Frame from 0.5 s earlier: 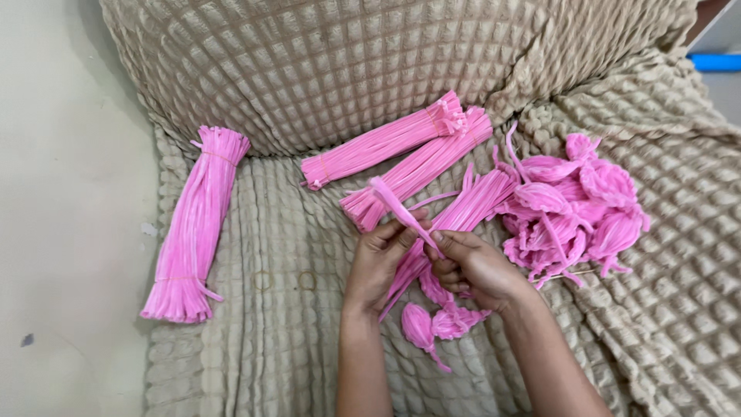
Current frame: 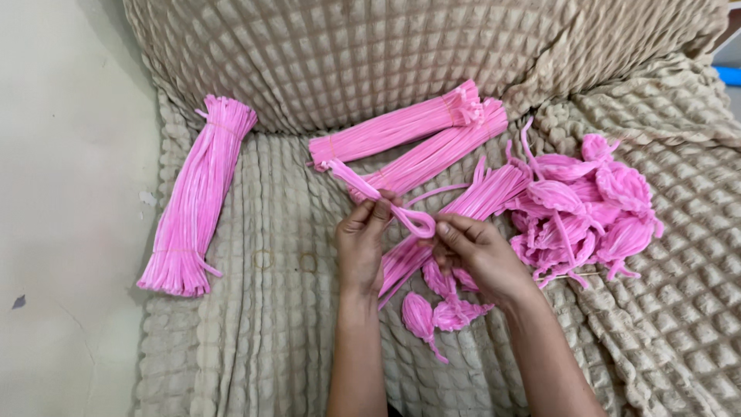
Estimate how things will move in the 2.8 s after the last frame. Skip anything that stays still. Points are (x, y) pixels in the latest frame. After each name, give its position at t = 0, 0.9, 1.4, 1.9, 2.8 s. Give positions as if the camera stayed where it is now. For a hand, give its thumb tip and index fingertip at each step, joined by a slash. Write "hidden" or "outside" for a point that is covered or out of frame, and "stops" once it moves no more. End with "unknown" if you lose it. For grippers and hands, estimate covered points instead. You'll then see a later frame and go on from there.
folded pink pipe cleaners: (377, 199) (394, 200) (399, 202) (421, 212) (395, 203)
left hand: (386, 199)/(391, 191) (404, 200)/(402, 189) (411, 202)/(410, 191) (442, 214)/(442, 213) (407, 201)/(408, 191)
right hand: (441, 228)/(426, 223) (431, 226)/(429, 209) (418, 230)/(426, 198) (438, 222)/(421, 219) (429, 233)/(423, 217)

